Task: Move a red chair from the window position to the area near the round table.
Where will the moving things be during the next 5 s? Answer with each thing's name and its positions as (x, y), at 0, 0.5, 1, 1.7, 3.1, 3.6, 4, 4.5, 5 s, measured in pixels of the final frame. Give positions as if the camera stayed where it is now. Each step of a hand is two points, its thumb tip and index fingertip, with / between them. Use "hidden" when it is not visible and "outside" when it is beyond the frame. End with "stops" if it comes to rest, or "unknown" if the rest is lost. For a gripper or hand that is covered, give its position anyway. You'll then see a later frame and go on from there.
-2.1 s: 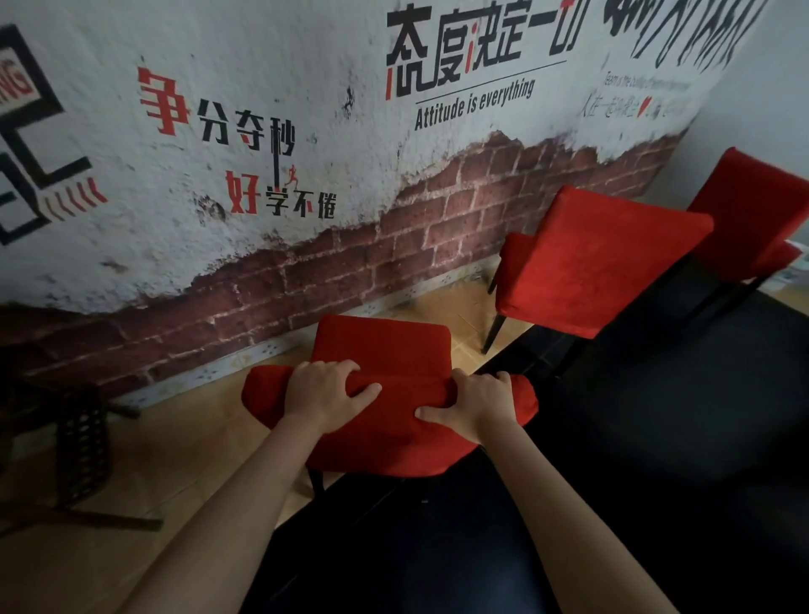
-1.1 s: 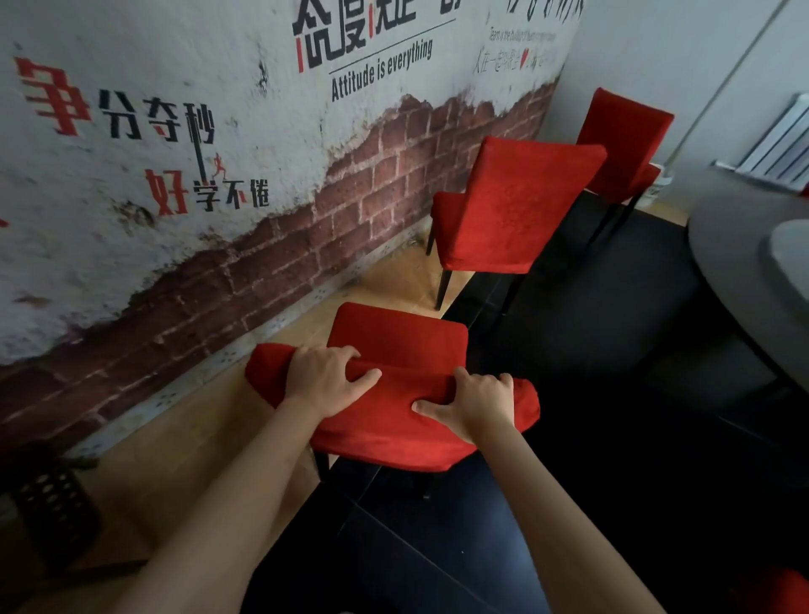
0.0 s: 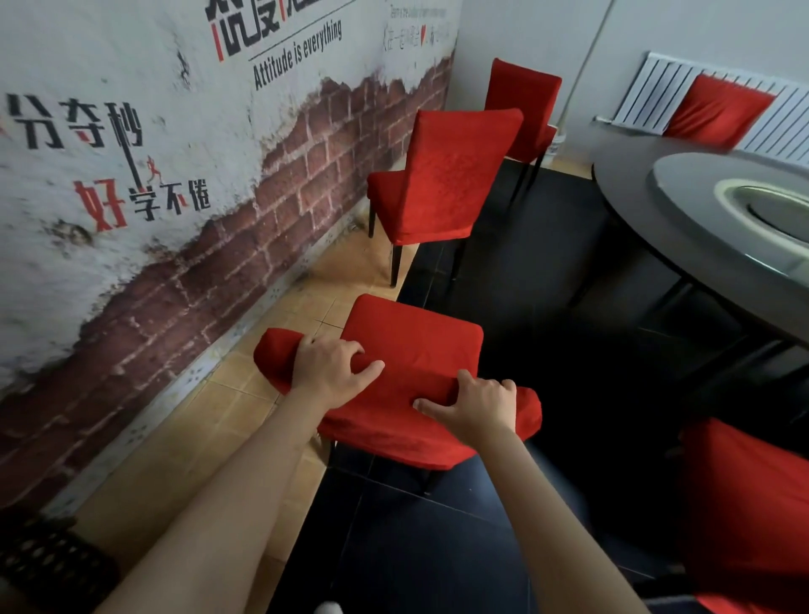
red covered dining chair: (402, 382) (411, 393) (411, 402) (429, 376) (447, 386) (447, 392) (460, 385) (483, 366) (500, 353)
left hand: (382, 358)/(359, 350) (371, 367)/(355, 358) (364, 361)/(353, 351) (397, 316)/(383, 315) (405, 324)/(396, 321) (402, 318)/(392, 317) (420, 305)/(410, 306) (463, 281)/(451, 285) (491, 263)/(477, 266)
right hand: (413, 401)/(460, 393) (398, 408)/(450, 410) (379, 410)/(438, 419) (415, 358)/(467, 371) (415, 367)/(467, 392) (404, 359)/(453, 394) (423, 345)/(471, 378) (468, 317)/(512, 347) (495, 292)/(535, 323)

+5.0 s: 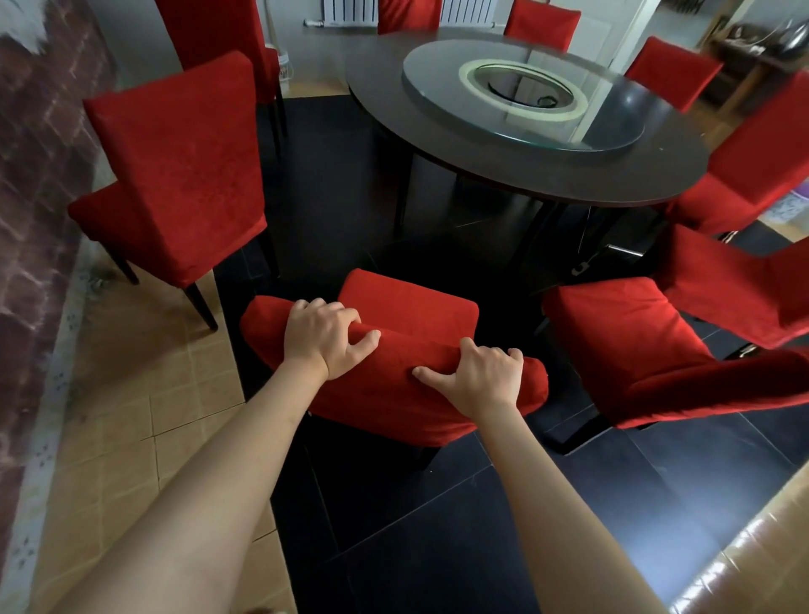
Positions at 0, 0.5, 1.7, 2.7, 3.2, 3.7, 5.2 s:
red covered dining chair: (398, 357) (394, 312) (420, 263) (393, 290) stops
red covered dining chair: (177, 184) (177, 184) (177, 184) (177, 184) (177, 184) (177, 184) (195, 175)
left hand: (377, 327)/(351, 326) (380, 285)/(359, 289) (407, 236)/(388, 238) (156, 147)/(135, 145) (153, 104)/(131, 103) (147, 88)/(127, 85) (169, 87)/(151, 105)
right hand: (411, 368)/(466, 365) (409, 322)/(460, 329) (433, 264)/(476, 273) (238, 161)/(264, 141) (216, 123)/(235, 104) (193, 98)/(209, 78) (196, 93)/(199, 94)

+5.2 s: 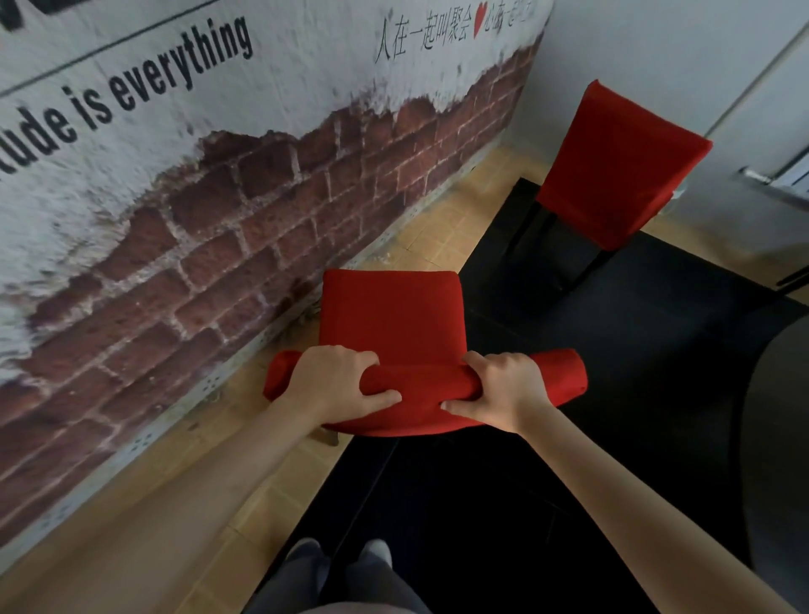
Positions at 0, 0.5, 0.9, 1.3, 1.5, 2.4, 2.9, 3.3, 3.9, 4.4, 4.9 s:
red covered dining chair: (411, 367) (407, 386) (401, 401) (393, 417) (386, 428) (355, 454) (340, 455) (369, 441) (433, 418) (453, 399) (452, 399)
left hand: (400, 391)/(378, 361) (372, 411)/(354, 380) (351, 421)/(340, 383) (317, 432)/(320, 390) (302, 434)/(310, 389) (248, 431)/(274, 385) (236, 425)/(270, 379) (277, 402)/(312, 361) (378, 369)/(395, 337) (408, 344)/(424, 321) (403, 342)/(418, 318)
right hand: (441, 402)/(464, 363) (412, 432)/(459, 416) (386, 453)/(440, 441) (349, 469)/(409, 472) (331, 477)/(390, 488) (259, 479)/(305, 522) (241, 478)/(283, 528) (284, 459)/(311, 508) (375, 416)/(412, 456) (406, 385)/(447, 429) (401, 382)/(440, 428)

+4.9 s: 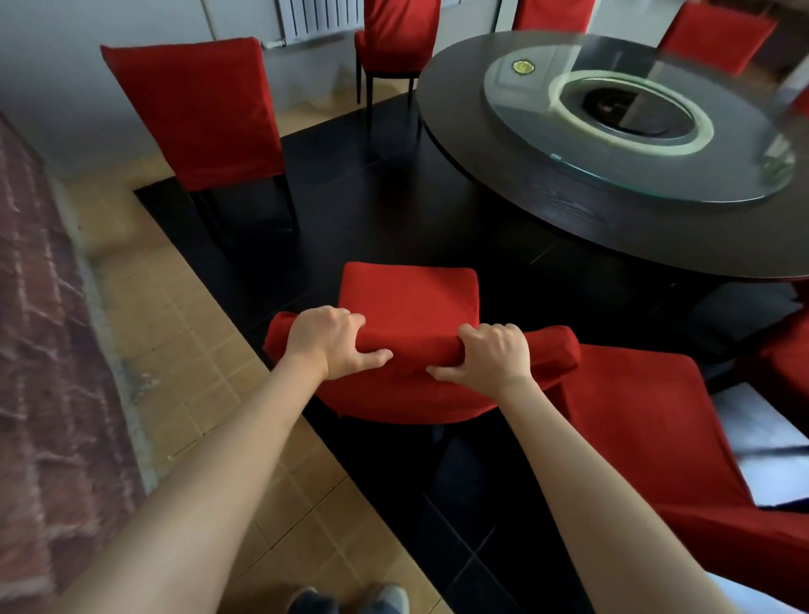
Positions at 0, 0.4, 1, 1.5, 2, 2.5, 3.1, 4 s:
red covered dining chair: (413, 346) (401, 368) (399, 357) (412, 320) (395, 294) (385, 289) (349, 277) (347, 264)
left hand: (391, 352)/(352, 334) (359, 369)/(333, 343) (360, 356)/(338, 331) (373, 307)/(353, 288) (355, 274)/(341, 258) (345, 266)/(333, 252) (302, 245)/(300, 228) (300, 231)/(297, 213)
right hand: (425, 369)/(472, 351) (392, 400)/(447, 398) (393, 390)/(448, 390) (402, 343)/(452, 342) (378, 308)/(424, 313) (372, 307)/(414, 309) (313, 280)/(348, 291) (305, 260)/(345, 273)

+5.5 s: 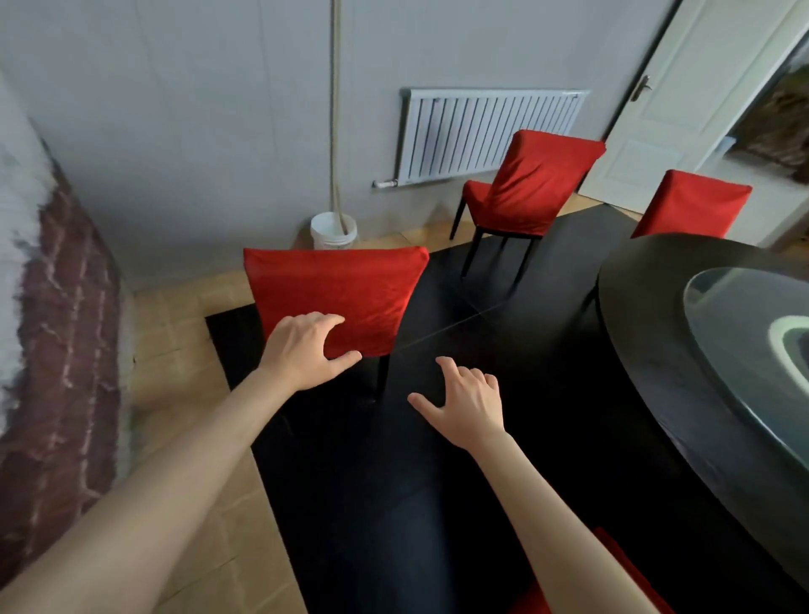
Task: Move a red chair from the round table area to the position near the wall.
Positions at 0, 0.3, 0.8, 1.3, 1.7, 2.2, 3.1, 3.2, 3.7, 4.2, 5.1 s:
red covered dining chair: (339, 304) (339, 304) (339, 304) (336, 290) (336, 294) (340, 297) (348, 317) (348, 320) (348, 323) (352, 322) (362, 306)
left hand: (358, 351)/(338, 316) (325, 291)/(306, 269) (320, 247)/(303, 234) (336, 253)/(317, 247) (334, 250)/(315, 254) (331, 255)/(316, 259) (312, 270)/(308, 270) (309, 272)/(306, 272) (302, 275)/(301, 274) (305, 271)/(303, 272) (322, 251)/(320, 253)
right hand: (410, 390)/(442, 357) (372, 323)/(396, 301) (354, 263)/(375, 246) (356, 264)/(365, 245) (355, 265)/(366, 259) (350, 268)/(368, 262) (326, 291)/(359, 294) (322, 294)/(356, 298) (313, 299)/(353, 303) (318, 300)/(357, 298) (328, 267)/(365, 281)

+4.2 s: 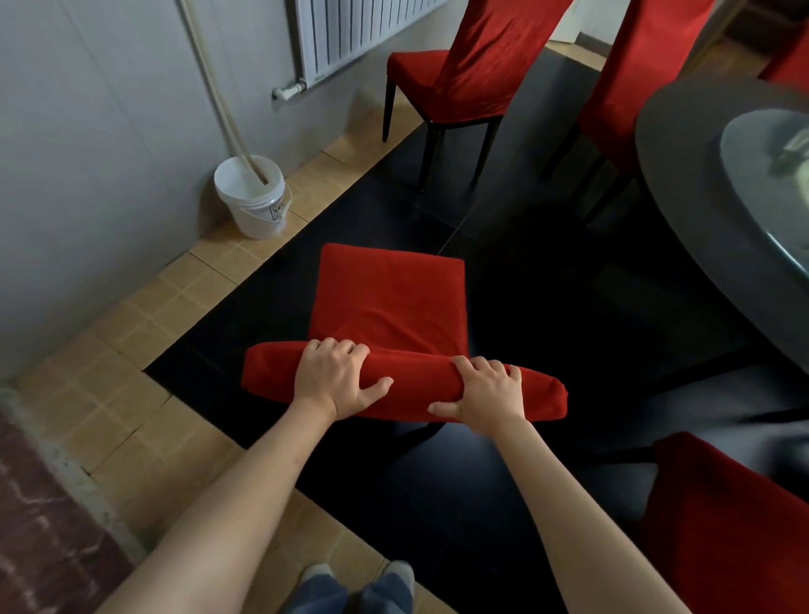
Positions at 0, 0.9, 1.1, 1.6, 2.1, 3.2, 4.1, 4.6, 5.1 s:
red covered dining chair: (398, 349) (395, 320) (394, 322) (399, 340) (397, 362) (383, 394) (427, 377) (476, 366) (508, 348)
left hand: (389, 373)/(359, 354) (378, 315)/(354, 303) (376, 318)/(352, 308) (362, 338)/(349, 319) (334, 355)/(338, 332) (287, 368)/(315, 345) (366, 334)/(381, 316) (448, 318)/(450, 304) (500, 293)/(496, 284)
right hand: (423, 404)/(453, 359) (407, 342)/(444, 325) (404, 343)/(441, 333) (383, 375)/(431, 368) (348, 398)/(406, 400) (281, 417)/(349, 443) (362, 380)/(419, 405) (445, 363)/(494, 387) (496, 337)/(538, 361)

